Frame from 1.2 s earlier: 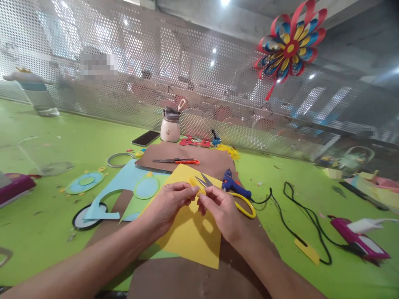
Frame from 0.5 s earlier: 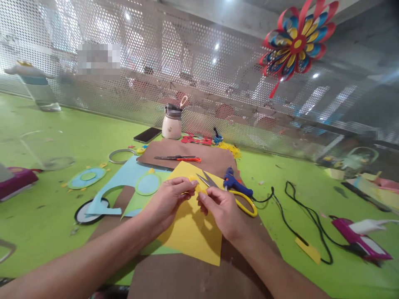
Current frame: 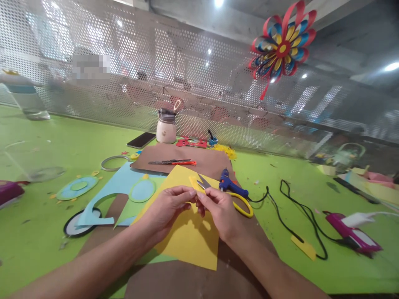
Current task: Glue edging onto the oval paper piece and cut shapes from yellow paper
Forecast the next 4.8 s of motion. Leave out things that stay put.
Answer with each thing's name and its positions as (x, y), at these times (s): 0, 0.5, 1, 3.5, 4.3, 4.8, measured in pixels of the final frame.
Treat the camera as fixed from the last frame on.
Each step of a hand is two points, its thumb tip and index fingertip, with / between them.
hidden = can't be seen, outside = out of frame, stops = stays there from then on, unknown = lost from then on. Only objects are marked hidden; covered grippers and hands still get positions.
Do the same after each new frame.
scissors with red and yellow handles: (222, 193) (222, 193) (222, 193) (209, 205) (207, 207) (207, 208)
small yellow paper strip: (195, 186) (193, 185) (179, 170) (182, 165) (181, 167) (181, 168)
left hand: (198, 193)/(200, 200) (196, 189)/(193, 194) (186, 176)/(183, 181) (187, 169)/(184, 176) (186, 172)/(185, 177) (185, 173)/(184, 178)
right hand: (198, 193)/(199, 204) (200, 192)/(197, 199) (229, 173)/(227, 175) (203, 215)/(198, 202) (201, 216)/(199, 209) (200, 216)/(197, 208)

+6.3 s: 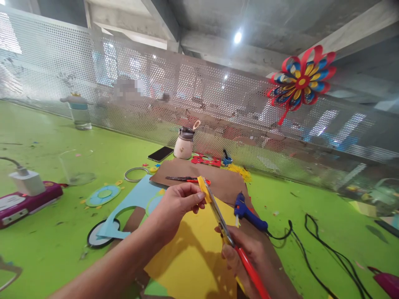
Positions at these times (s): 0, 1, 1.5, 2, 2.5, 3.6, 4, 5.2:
scissors with red and yellow handles: (230, 239) (229, 241) (229, 241) (242, 245) (267, 257) (278, 260) (278, 260) (239, 218)
small yellow paper strip: (204, 189) (204, 190) (203, 190) (204, 205) (206, 225) (210, 231) (209, 232) (218, 217)
left hand: (208, 195)/(207, 201) (209, 195)/(206, 201) (208, 195)/(206, 201) (207, 211)/(205, 213) (202, 232)/(203, 231) (206, 236)/(206, 239) (208, 237)/(206, 241) (222, 216)/(216, 222)
right hand: (222, 243)/(216, 234) (222, 243)/(216, 236) (223, 243)/(215, 238) (244, 260)/(228, 249) (264, 287)/(252, 270) (276, 297)/(255, 256) (276, 295)/(254, 254) (226, 224)/(223, 205)

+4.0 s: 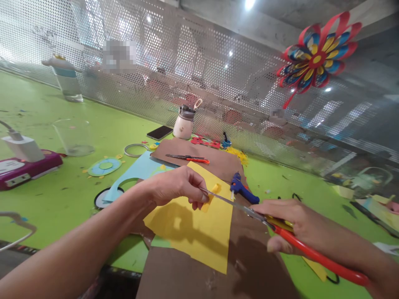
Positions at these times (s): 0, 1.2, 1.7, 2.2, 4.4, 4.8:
scissors with red and yellow handles: (267, 221) (236, 188) (238, 192) (239, 190) hidden hidden
small yellow paper strip: (208, 199) (216, 188) (220, 191) (221, 193) (203, 161) (202, 161)
left hand: (207, 202)/(205, 205) (220, 186)/(215, 191) (223, 191)/(220, 195) (222, 193)/(218, 196) (207, 161)/(203, 168) (206, 161)/(202, 168)
right hand: (262, 245)/(246, 218) (223, 193)/(221, 178) (225, 195)/(222, 184) (225, 197)/(225, 183) unknown

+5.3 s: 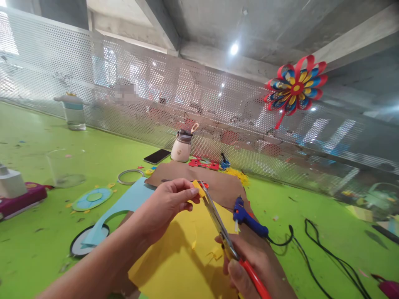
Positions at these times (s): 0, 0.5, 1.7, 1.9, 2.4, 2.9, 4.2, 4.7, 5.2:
small yellow paper strip: (199, 189) (199, 188) (205, 199) (206, 200) (208, 202) (206, 195) (206, 200) stops
left hand: (203, 189)/(200, 197) (205, 190)/(201, 197) (211, 200)/(205, 206) (212, 201)/(207, 207) (214, 203)/(209, 210) (211, 196)/(208, 203) (212, 200)/(208, 205) stops
right hand: (227, 258)/(214, 246) (227, 257)/(216, 246) (229, 252)/(216, 241) (228, 250)/(217, 242) (230, 247)/(219, 241) (229, 251)/(215, 243) (232, 255)/(217, 245) stops

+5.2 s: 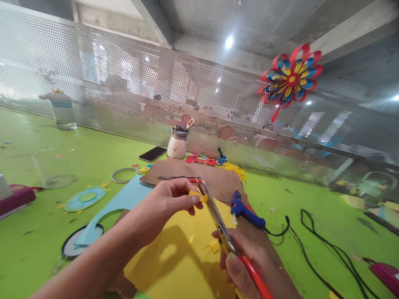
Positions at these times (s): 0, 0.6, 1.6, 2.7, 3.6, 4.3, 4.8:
left hand: (204, 197)/(201, 202) (204, 198)/(200, 203) (205, 197)/(201, 202) (210, 196)/(208, 203) (212, 198)/(209, 205) stops

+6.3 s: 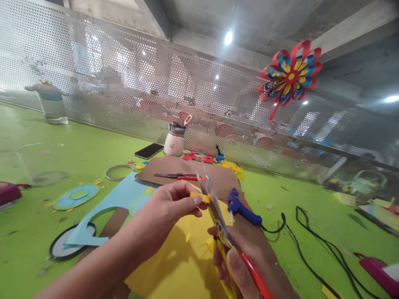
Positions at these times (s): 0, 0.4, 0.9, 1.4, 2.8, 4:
left hand: (207, 197)/(204, 204) (205, 196)/(203, 203) (204, 194)/(200, 202) (204, 197)/(200, 201) (202, 199)/(199, 203) (199, 200)/(194, 204)

